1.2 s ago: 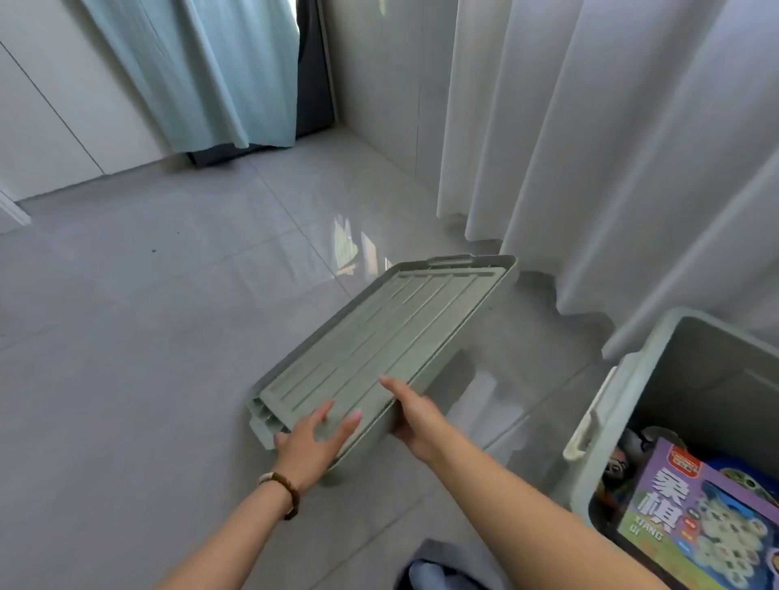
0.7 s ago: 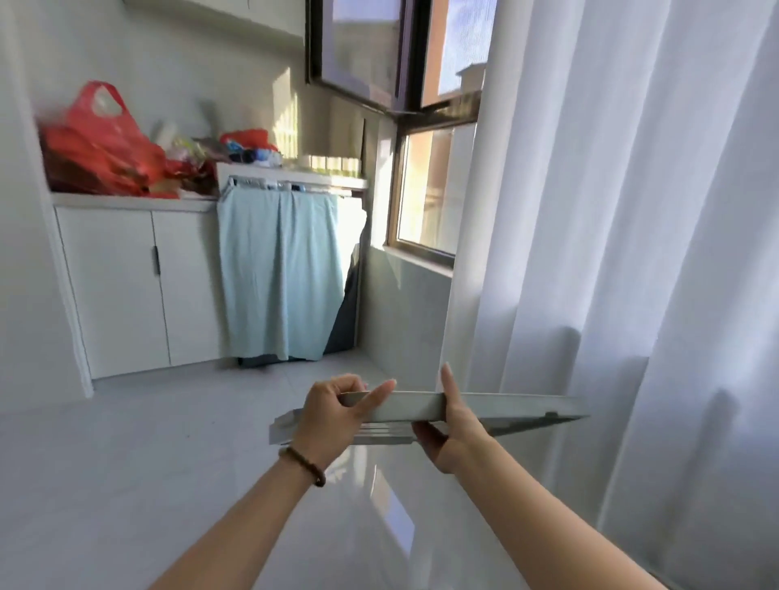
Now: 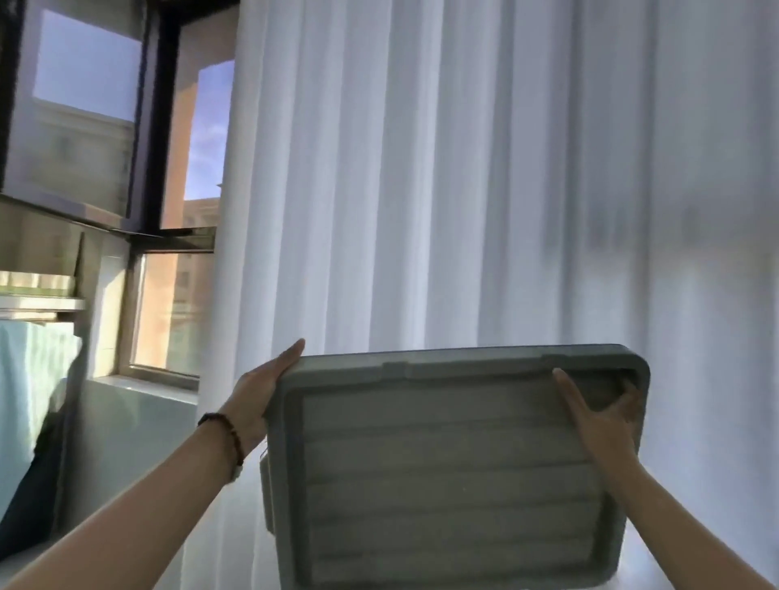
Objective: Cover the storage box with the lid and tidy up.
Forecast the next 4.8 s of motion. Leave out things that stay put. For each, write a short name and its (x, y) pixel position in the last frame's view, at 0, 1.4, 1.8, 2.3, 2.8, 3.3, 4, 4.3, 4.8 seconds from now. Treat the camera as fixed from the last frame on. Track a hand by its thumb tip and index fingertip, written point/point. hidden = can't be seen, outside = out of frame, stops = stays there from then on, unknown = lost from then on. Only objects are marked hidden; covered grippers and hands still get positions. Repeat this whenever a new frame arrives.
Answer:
gray-green ribbed plastic lid: (450, 472) outside outside outside outside outside outside outside outside
left hand: (308, 342)/(317, 363) (375, 581)/outside outside outside outside outside outside outside outside
right hand: (548, 370)/(621, 368) (665, 557)/(693, 586) outside outside outside outside outside outside outside

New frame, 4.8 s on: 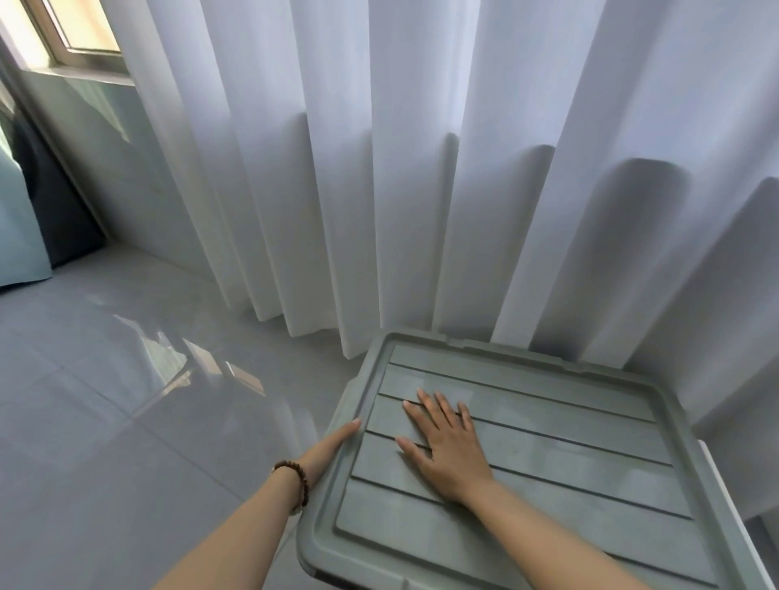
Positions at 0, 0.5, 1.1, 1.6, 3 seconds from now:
gray-green ribbed plastic lid: (517, 474) (517, 474) (506, 473) (505, 479) outside
gray-green storage box with white latches: (511, 505) (511, 505) (505, 495) (506, 525) outside
left hand: (368, 424)/(368, 452) (356, 415)/(344, 419) (402, 387)/(341, 372) (407, 414)/(348, 411) outside/(697, 505)
right hand: (405, 438)/(405, 394) (405, 437)/(405, 393) (611, 384)/(662, 389) (692, 501)/(697, 516) outside

